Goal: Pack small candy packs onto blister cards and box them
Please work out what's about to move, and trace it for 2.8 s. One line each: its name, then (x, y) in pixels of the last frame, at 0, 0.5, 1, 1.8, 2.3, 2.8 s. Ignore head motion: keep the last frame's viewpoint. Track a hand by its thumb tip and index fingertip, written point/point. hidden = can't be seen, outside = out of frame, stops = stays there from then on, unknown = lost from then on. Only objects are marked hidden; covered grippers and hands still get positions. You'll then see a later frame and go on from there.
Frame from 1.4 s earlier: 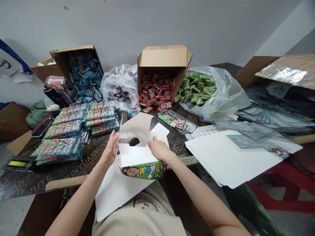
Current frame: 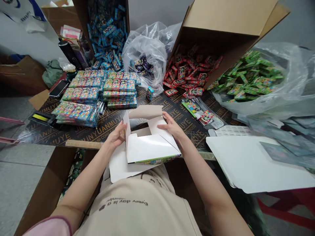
white cardboard display box with colorful green print: (149, 144) (147, 145) (147, 147) (166, 151) hidden hidden
left hand: (130, 124)/(129, 119) (132, 132)/(123, 119) (135, 138)/(128, 123) (183, 187)/(186, 186) unknown
right hand: (158, 127)/(158, 114) (162, 115)/(154, 120) (151, 134)/(147, 119) (226, 143)/(225, 110) unknown

